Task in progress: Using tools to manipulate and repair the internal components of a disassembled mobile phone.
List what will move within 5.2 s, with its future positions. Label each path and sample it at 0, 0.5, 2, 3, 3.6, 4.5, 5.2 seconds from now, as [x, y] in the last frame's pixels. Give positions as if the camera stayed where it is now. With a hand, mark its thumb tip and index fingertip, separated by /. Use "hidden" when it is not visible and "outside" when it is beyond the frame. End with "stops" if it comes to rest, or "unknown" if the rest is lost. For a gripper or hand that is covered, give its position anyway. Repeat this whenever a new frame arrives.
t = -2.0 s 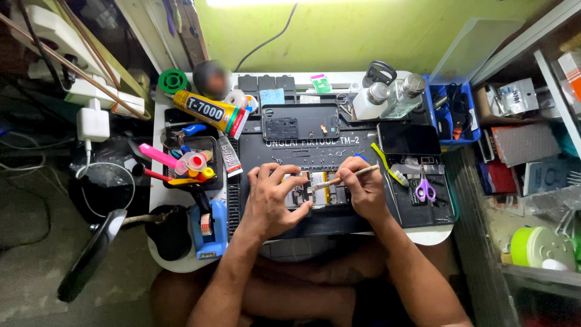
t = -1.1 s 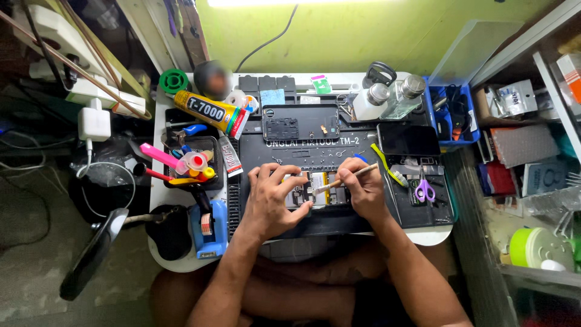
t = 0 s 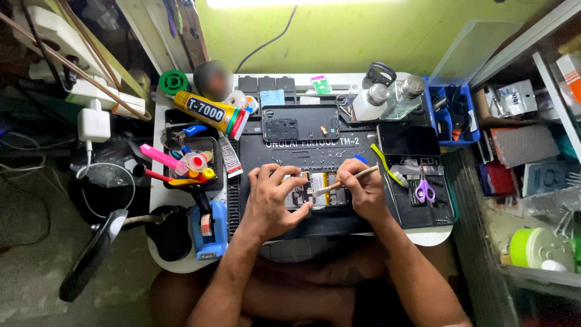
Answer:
left hand: [310, 206]/[307, 183] [310, 205]/[306, 183] [308, 205]/[298, 157] [309, 206]/[304, 178] stops
right hand: [340, 170]/[339, 182] [343, 166]/[341, 176] [350, 162]/[347, 173] [343, 164]/[341, 173] stops

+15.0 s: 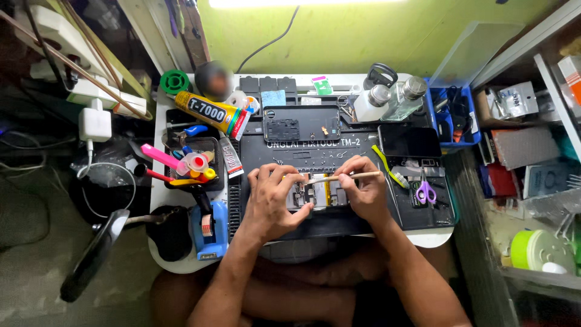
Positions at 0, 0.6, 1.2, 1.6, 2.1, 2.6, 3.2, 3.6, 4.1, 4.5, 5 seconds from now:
right hand: [341, 172]/[346, 175] [342, 173]/[347, 171] [344, 169]/[341, 173] [338, 168]/[334, 169] stops

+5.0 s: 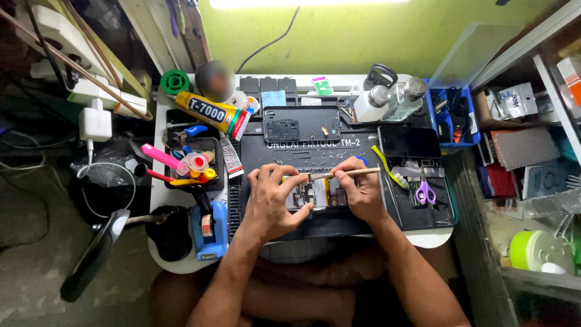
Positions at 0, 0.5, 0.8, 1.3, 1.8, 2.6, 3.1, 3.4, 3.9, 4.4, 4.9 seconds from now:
thin tan-handled scraper tool: [345, 174] [346, 177] [347, 174] [348, 181] [347, 185] [346, 185] [342, 192] [341, 193] [346, 189] [345, 179] [345, 177]
left hand: [310, 206]/[307, 179] [311, 206]/[306, 179] [310, 206]/[306, 179] [310, 206]/[306, 179] [310, 206]/[306, 180] [304, 199]/[307, 180] [303, 210]/[308, 179] stops
right hand: [338, 170]/[334, 172] [340, 173]/[335, 177] [340, 172]/[336, 175] [338, 177]/[336, 184] [338, 183]/[336, 190] [336, 183]/[335, 192] [330, 193]/[330, 198] [329, 194]/[328, 199] [333, 190]/[333, 195] [337, 176]/[332, 181] [338, 174]/[333, 178]

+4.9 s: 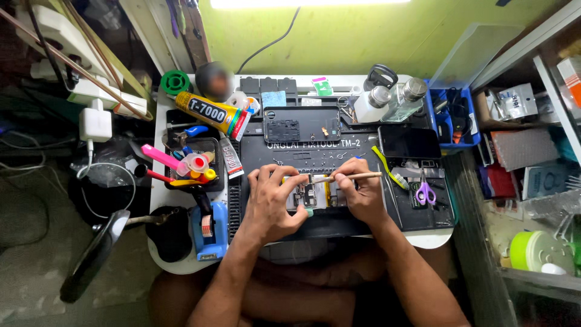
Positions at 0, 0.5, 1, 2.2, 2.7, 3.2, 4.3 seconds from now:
thin tan-handled scraper tool: [346, 177] [345, 176] [346, 179] [347, 179] [348, 178] [354, 175] [359, 173]
right hand: [338, 174]/[334, 178] [337, 173]/[334, 177] [338, 174]/[335, 180] [339, 173]/[334, 179] [340, 174]/[335, 178] [347, 170]/[341, 176] [352, 167]/[347, 172]

